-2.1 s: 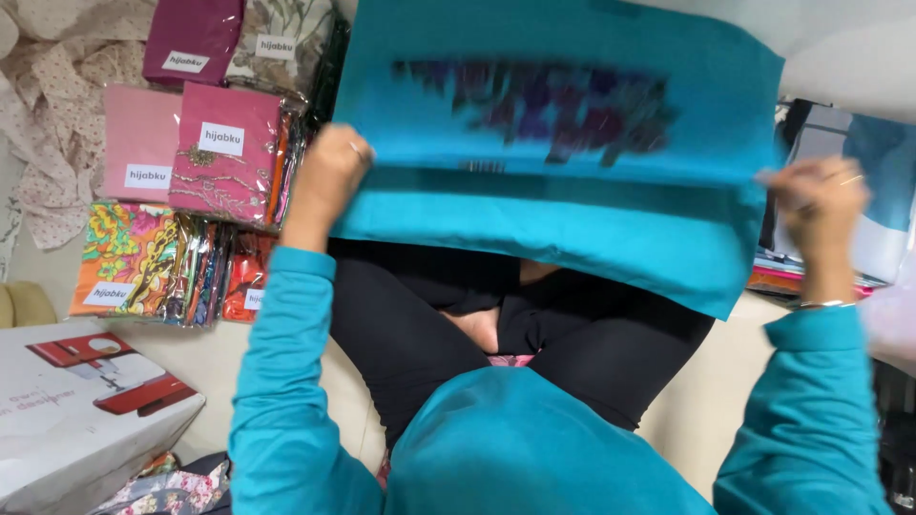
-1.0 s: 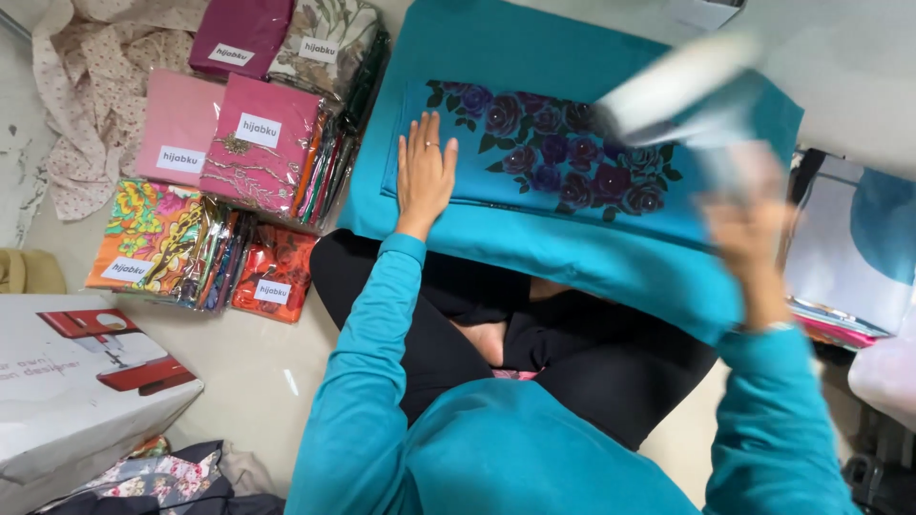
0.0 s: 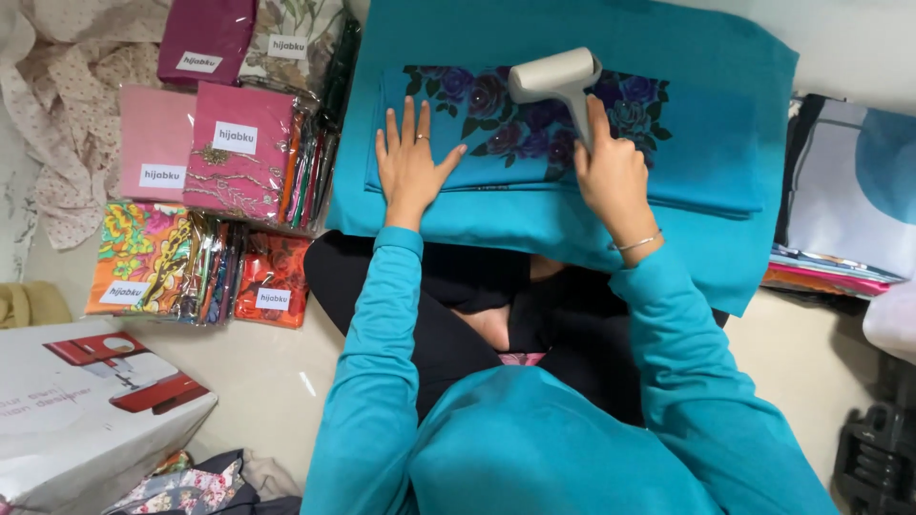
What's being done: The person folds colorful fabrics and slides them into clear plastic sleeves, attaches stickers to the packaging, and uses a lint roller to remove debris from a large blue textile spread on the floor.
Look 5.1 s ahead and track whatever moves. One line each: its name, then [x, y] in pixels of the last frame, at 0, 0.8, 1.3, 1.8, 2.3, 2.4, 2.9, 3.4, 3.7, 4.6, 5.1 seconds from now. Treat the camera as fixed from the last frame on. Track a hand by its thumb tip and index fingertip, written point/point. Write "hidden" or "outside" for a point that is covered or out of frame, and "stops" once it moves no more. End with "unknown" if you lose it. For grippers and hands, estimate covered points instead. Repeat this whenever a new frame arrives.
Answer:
white lint roller with gray handle: [561, 89] [735, 182] [744, 121] [745, 172] [657, 102] [658, 119] [658, 124] [672, 196] [521, 123] [639, 109] [725, 148]
left hand: [462, 150]/[421, 105] [469, 162]/[421, 102] [467, 161]/[420, 102] [469, 162]/[419, 104] [468, 160]/[420, 104] [468, 156]/[420, 106] [460, 154]/[417, 106] [458, 153]/[415, 107] [445, 144]/[416, 107] [456, 151]/[416, 110] [461, 162]/[416, 112]
right hand: [585, 152]/[598, 100] [732, 249]/[771, 204] [737, 192]/[772, 143] [741, 244]/[777, 198] [664, 168]/[687, 117] [659, 187]/[685, 141] [665, 195]/[694, 149] [691, 266]/[712, 217] [566, 179]/[562, 126] [652, 179]/[670, 131] [721, 214]/[752, 174]

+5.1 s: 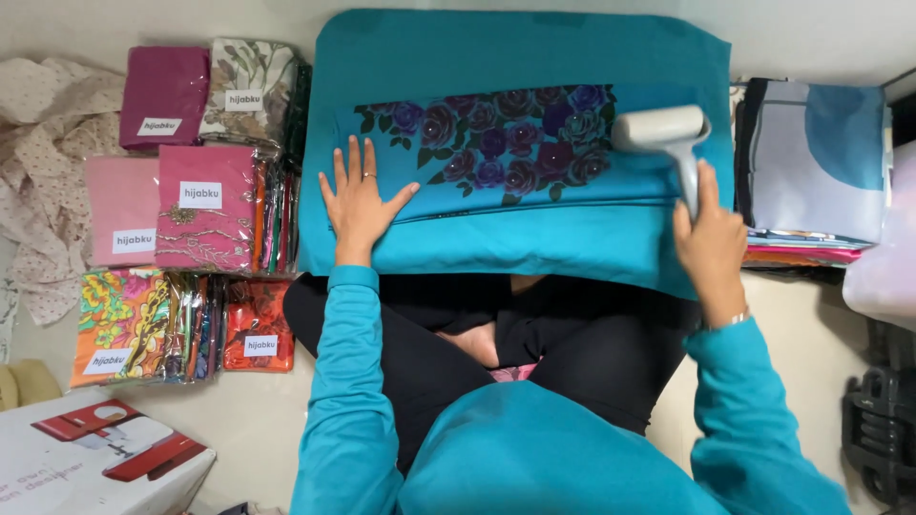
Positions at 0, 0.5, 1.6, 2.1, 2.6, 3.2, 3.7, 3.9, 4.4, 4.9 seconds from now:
blue fabric with purple rose print: [515, 149] [515, 149] [509, 146] [517, 143] [498, 188] stops
white lint roller with gray handle: [668, 142] [690, 188] [673, 41] [673, 41] [673, 41] [595, 61] [557, 185] [586, 191] [608, 214] [655, 127]
left hand: [418, 186]/[369, 143] [415, 187]/[365, 143] [339, 201]/[347, 187] [200, 97]/[201, 94] [320, 137]/[306, 129] [410, 183]/[390, 146] stops
right hand: [677, 205]/[699, 163] [695, 257]/[722, 213] [681, 200]/[669, 168] [783, 108]/[783, 87] [680, 120]/[698, 108] [651, 100]/[637, 60] [589, 230]/[570, 193] [612, 239]/[599, 201] [621, 265]/[620, 224] [657, 176]/[668, 138]

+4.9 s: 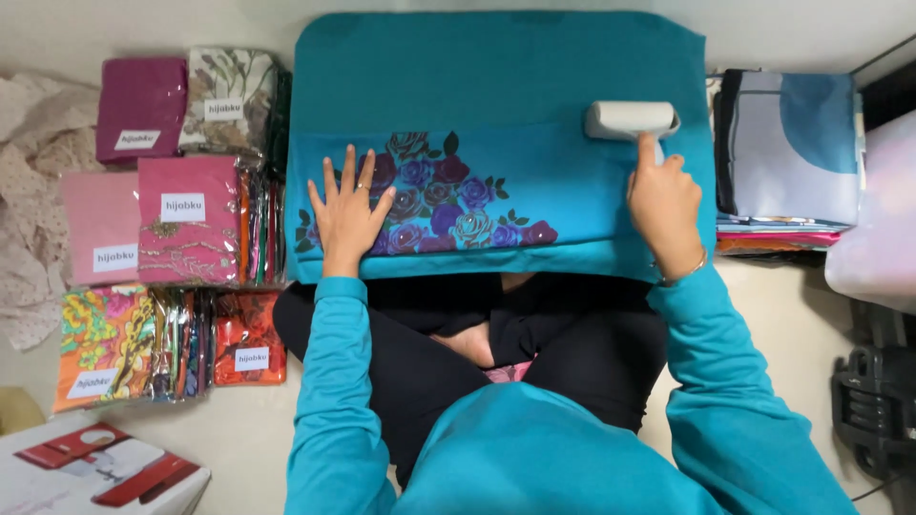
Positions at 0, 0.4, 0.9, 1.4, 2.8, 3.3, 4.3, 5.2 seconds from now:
blue fabric with purple rose print: [479, 189] [479, 189] [479, 189] [479, 189] [479, 189] [479, 189] [477, 195] [410, 193]
white lint roller with gray handle: [635, 129] [639, 206] [373, 159] [512, 204] hidden hidden hidden hidden
left hand: [393, 189]/[372, 152] [388, 201]/[362, 162] [352, 199]/[328, 169] [364, 196]/[332, 165] [364, 197]/[329, 165] [368, 199]/[330, 168] [493, 180]/[477, 138] [333, 197]/[318, 176]
right hand: [640, 177]/[648, 139] [661, 255]/[657, 214] [417, 197]/[391, 166] [546, 253]/[528, 215] outside [872, 55]/[867, 55] [647, 193]/[658, 192] [523, 223]/[517, 195]

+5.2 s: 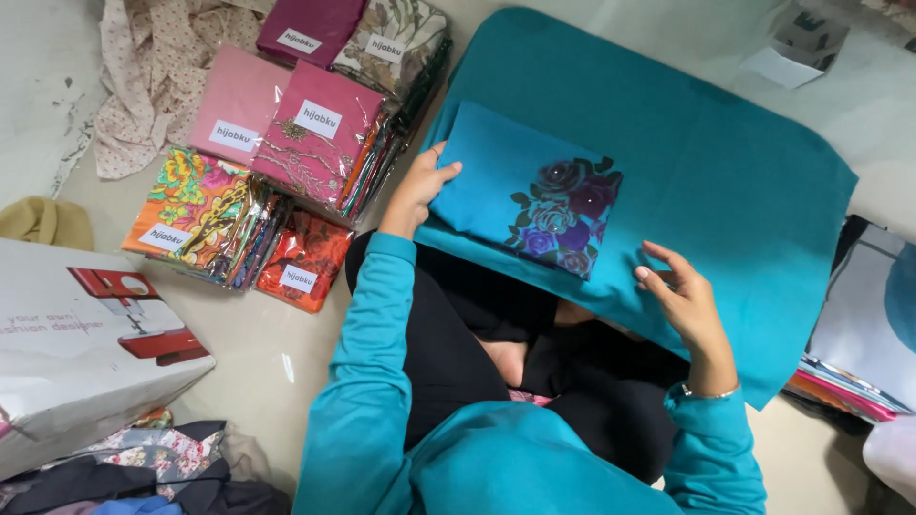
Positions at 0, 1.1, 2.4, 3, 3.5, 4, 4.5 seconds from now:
blue fabric with purple rose print: [524, 192] [577, 220] [524, 192] [514, 196] [585, 195] [659, 240] [699, 258]
left hand: [463, 163]/[456, 138] [494, 217]/[507, 199] [502, 191]/[497, 166] [499, 203]/[472, 182] [554, 224]/[577, 199] [614, 196]/[624, 195] [662, 185]/[701, 182]
right hand: [639, 272]/[643, 243] [649, 277]/[659, 245] [506, 243]/[504, 203] [508, 216]/[519, 174] [582, 238]/[602, 165] [709, 264]/[729, 230] [766, 289]/[780, 271]

